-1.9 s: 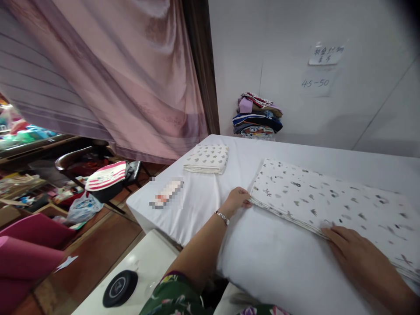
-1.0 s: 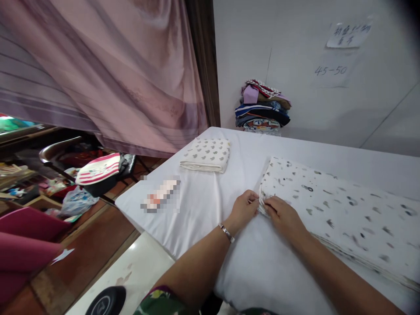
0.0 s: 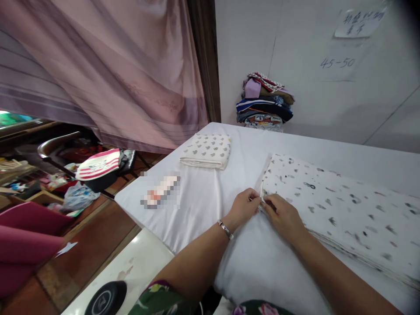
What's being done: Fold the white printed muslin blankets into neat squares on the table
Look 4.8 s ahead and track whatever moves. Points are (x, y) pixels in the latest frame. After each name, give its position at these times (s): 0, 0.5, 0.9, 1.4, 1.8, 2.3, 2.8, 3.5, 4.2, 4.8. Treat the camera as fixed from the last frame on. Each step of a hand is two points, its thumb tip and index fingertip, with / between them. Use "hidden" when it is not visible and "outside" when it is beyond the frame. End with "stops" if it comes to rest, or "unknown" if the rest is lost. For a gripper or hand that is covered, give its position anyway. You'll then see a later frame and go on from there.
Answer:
white muslin blanket with small mixed prints: (340, 205) (340, 206) (341, 206) (341, 207) (342, 208) (342, 208) (341, 208) (351, 211) (347, 212) (368, 221)
left hand: (259, 200)/(259, 201) (257, 202)/(260, 202) (258, 205)/(260, 200) (257, 203)/(258, 197) (258, 204)/(259, 196) (257, 202)/(257, 195) (256, 200)/(257, 195) (260, 198)/(257, 192) (255, 197)/(254, 190) (281, 217)/(283, 208)
right hand: (265, 203)/(264, 204) (264, 204)/(265, 205) (267, 203)/(264, 203) (263, 206)/(263, 205) (266, 205)/(264, 205) (267, 205)/(266, 205) (267, 205)/(265, 204) (263, 209)/(260, 205) outside (403, 285)/(382, 268)

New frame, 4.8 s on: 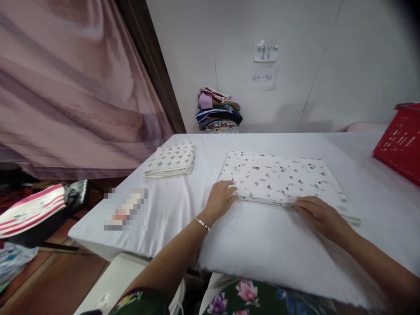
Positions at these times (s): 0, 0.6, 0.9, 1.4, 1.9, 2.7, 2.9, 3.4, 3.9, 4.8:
white muslin blanket with small mixed prints: (281, 179) (283, 180) (284, 179) (283, 180) (282, 180) (282, 178) (277, 176) (272, 179) (267, 178) (266, 179)
left hand: (235, 196)/(236, 189) (240, 195)/(240, 195) (239, 193)/(241, 193) (238, 195)/(240, 197) (235, 193)/(241, 194) (236, 201)/(242, 201) (236, 201)/(240, 202) (235, 203)/(239, 202) (233, 202)/(239, 201) (228, 203)/(240, 199)
right hand: (301, 210)/(294, 206) (268, 201)/(264, 198) (269, 198)/(265, 197) (270, 201)/(264, 198) (275, 200)/(264, 195) (260, 198)/(251, 188) (251, 196)/(244, 185) (243, 175)/(240, 167) (236, 165)/(235, 158) (261, 165)/(263, 158)

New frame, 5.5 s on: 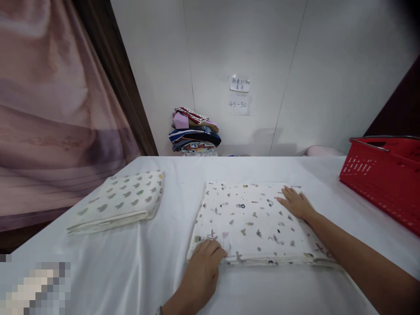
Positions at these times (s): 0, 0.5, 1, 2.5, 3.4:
white muslin blanket with small mixed prints: (257, 220) (257, 222) (264, 223) (267, 232) (268, 232)
left hand: (209, 269)/(227, 262) (208, 269)/(228, 261) (213, 270)/(227, 263) (199, 251)/(192, 257) (195, 248)/(193, 254)
right hand: (278, 198)/(280, 190) (286, 197)/(288, 192) (321, 246)/(313, 234) (236, 264)/(223, 255) (234, 266)/(220, 261)

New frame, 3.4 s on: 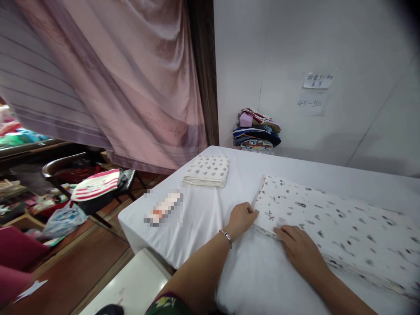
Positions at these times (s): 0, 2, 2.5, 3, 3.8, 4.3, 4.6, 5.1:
white muslin blanket with small mixed prints: (333, 226) (334, 230) (350, 229) (328, 220) (323, 223) (326, 219) (327, 234) (326, 226)
left hand: (255, 213)/(253, 216) (263, 221)/(258, 195) (274, 217)/(272, 206) (277, 186)/(282, 181) (261, 188)/(263, 189) (250, 189)/(250, 190) (259, 210)/(251, 213) (265, 209)/(265, 211)

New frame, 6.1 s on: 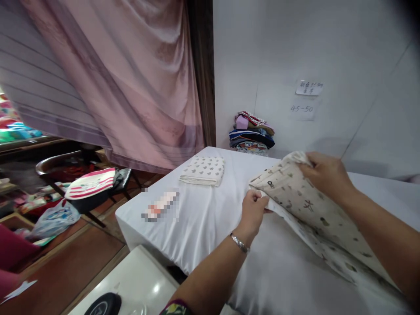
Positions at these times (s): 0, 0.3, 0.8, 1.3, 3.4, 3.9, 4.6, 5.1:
white muslin blanket with small mixed prints: (315, 214) (325, 222) (326, 226) (302, 223) (352, 147) (343, 206) (356, 221) (357, 223)
left hand: (271, 196)/(261, 198) (272, 204)/(262, 204) (257, 212)/(252, 206) (255, 225)/(243, 214) (272, 143)/(268, 136) (281, 210)/(271, 203) (313, 246)/(311, 239) (281, 211)/(282, 213)
right hand: (298, 169)/(297, 169) (277, 207)/(273, 209) (269, 226)/(260, 221) (341, 257)/(327, 245) unknown

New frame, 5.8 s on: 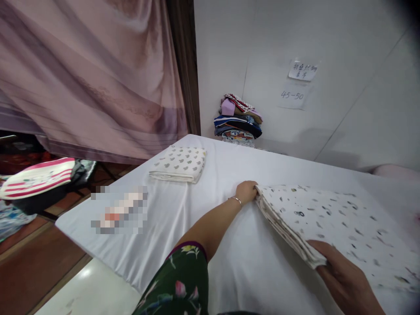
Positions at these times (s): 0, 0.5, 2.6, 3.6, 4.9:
white muslin blanket with small mixed prints: (333, 227) (328, 231) (351, 122) (278, 192) (282, 194)
right hand: (321, 264)/(311, 246) (346, 271)/(335, 254) outside (324, 242)/(310, 230) (323, 243)/(322, 243)

